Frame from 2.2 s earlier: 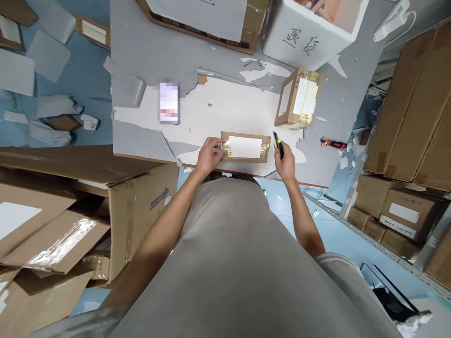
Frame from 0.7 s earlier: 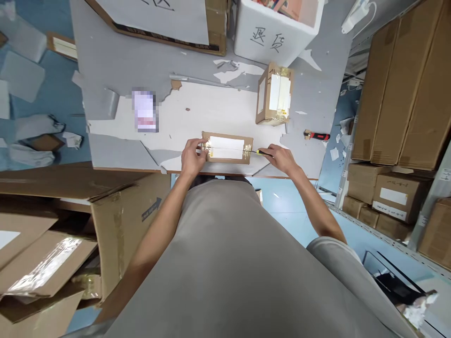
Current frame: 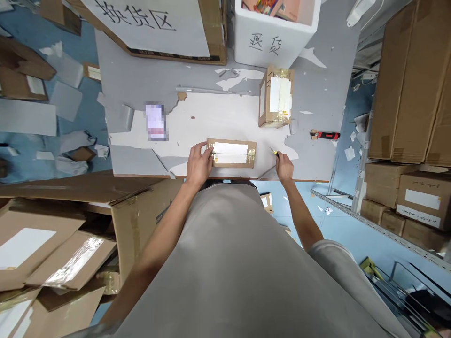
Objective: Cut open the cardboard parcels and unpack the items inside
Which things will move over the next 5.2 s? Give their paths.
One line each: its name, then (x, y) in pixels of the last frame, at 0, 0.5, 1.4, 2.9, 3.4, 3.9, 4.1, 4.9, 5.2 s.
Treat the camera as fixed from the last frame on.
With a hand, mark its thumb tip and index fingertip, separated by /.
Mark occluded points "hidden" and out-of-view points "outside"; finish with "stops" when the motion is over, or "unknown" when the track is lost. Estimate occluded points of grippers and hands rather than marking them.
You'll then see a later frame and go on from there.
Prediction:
cardboard parcel with white label: (231, 154) (231, 154) (233, 151) (235, 139) (235, 147) (235, 144) (234, 144) (230, 146) (229, 148)
left hand: (211, 157)/(215, 148) (227, 166)/(230, 159) (227, 168)/(233, 173) (250, 160)/(249, 152) (222, 148)/(210, 123) (209, 141)/(207, 124) (207, 142)/(209, 129) unknown
right hand: (278, 157)/(277, 152) (246, 154)/(244, 146) (250, 138)/(249, 138) unknown

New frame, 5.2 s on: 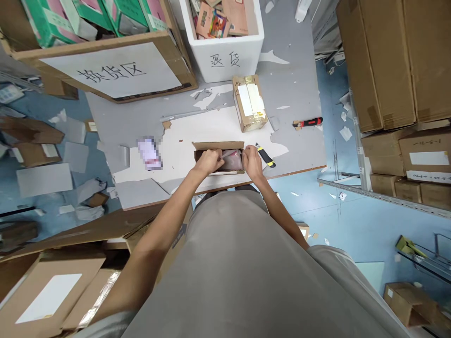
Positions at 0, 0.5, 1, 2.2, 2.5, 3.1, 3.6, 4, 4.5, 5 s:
cardboard parcel with white label: (220, 159) (221, 165) (222, 166) (219, 158) (219, 158) (221, 157) (207, 159) stops
white foam wrapping sheet: (230, 160) (223, 163) (216, 139) (256, 141) stops
flat yellow product pack: hidden hidden hidden (224, 158) (227, 159) (224, 156) (222, 137) (219, 146) (219, 150) outside
left hand: (220, 160)/(221, 159) (221, 164)/(222, 161) (221, 152)/(220, 153) (204, 155)/(209, 153) (222, 167)/(219, 162) (209, 154)/(214, 161) (193, 139)/(188, 125) (204, 161)/(208, 151) (198, 147)/(200, 145) unknown
right hand: (245, 153)/(243, 147) (231, 165)/(226, 164) (218, 164)/(222, 155) (247, 153)/(250, 150) (238, 156)/(245, 150) (237, 153)/(242, 141) (234, 146)/(233, 145) (229, 155)/(230, 152) (228, 149)/(229, 145) (235, 12)/(238, 24)

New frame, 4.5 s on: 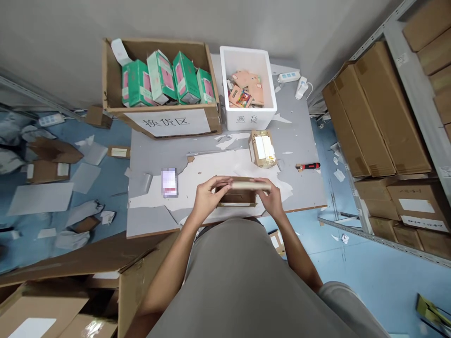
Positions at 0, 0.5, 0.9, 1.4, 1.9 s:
white foam wrapping sheet: (271, 177) (271, 177) (271, 177) (271, 178) (252, 191)
flat yellow product pack: (243, 185) (251, 86) (247, 105) stops
right hand: (253, 185)/(252, 181) (267, 102)/(265, 104) (265, 185)/(271, 173) (269, 191)/(269, 196) (251, 196)/(251, 182)

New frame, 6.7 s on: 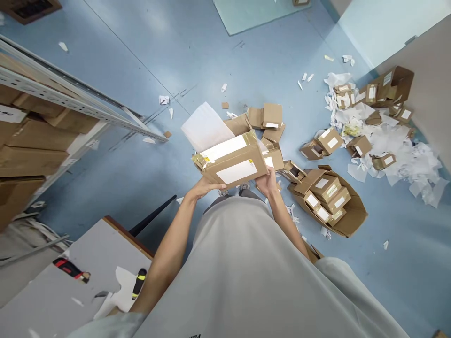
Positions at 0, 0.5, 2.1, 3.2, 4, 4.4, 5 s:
cardboard parcel with white label: (231, 155) (230, 156) (252, 155) hidden hidden hidden hidden
white foam wrapping sheet: (205, 129) (205, 129) (205, 129) (213, 184) hidden hidden hidden
right hand: (265, 160)/(257, 161) (267, 160)/(260, 160) (272, 161)/(274, 157) (230, 173)/(231, 172) (111, 337)/(125, 312) outside outside

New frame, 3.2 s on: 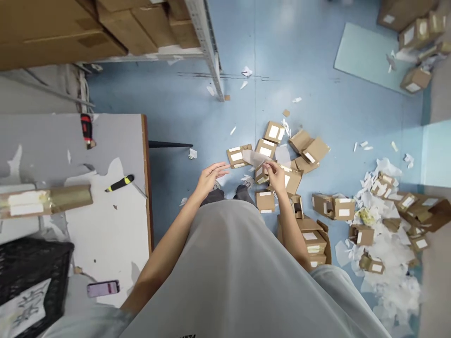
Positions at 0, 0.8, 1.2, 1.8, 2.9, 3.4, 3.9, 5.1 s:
cardboard parcel with shiny yellow tape: (32, 202) (32, 202) (32, 202) (32, 202) (32, 202) (32, 202) (32, 202) (93, 244)
yellow and black utility knife: (121, 183) (121, 183) (114, 187) hidden (109, 190) stops
black plastic crate: (32, 286) (32, 286) (32, 286) (32, 286) (3, 307) outside outside outside
left hand: (222, 168)/(226, 165) (67, 242)/(88, 224) (57, 276)/(83, 256) (22, 300)/(37, 290) outside outside outside (105, 256)/(97, 262)
right hand: (265, 163)/(263, 164) (80, 203)/(101, 195) (29, 234)/(53, 223) (0, 265)/(25, 253) outside outside unknown

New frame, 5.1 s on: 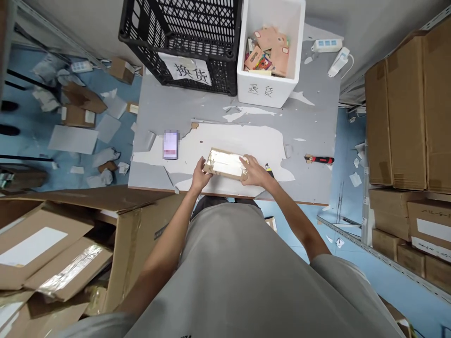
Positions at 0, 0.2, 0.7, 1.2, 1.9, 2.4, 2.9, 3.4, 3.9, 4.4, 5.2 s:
cardboard parcel with shiny yellow tape: (227, 164) (225, 177) (228, 178) (222, 173) (223, 168) (227, 168) (228, 167) (226, 164) (225, 164) (224, 166) (239, 165)
left hand: (214, 174)/(206, 157) (210, 188)/(209, 173) (213, 190)/(214, 178) (204, 179)/(205, 178) (204, 181)/(204, 176) (206, 169)/(208, 169) unknown
right hand: (243, 180)/(238, 157) (239, 188)/(233, 168) (238, 188)/(243, 177) (239, 180)/(238, 180) (238, 180)/(241, 176) (247, 168)/(246, 168) (243, 179)/(243, 171) (243, 169)/(247, 176) (241, 174)/(242, 174) (239, 160)/(241, 164) (263, 160)/(265, 169)

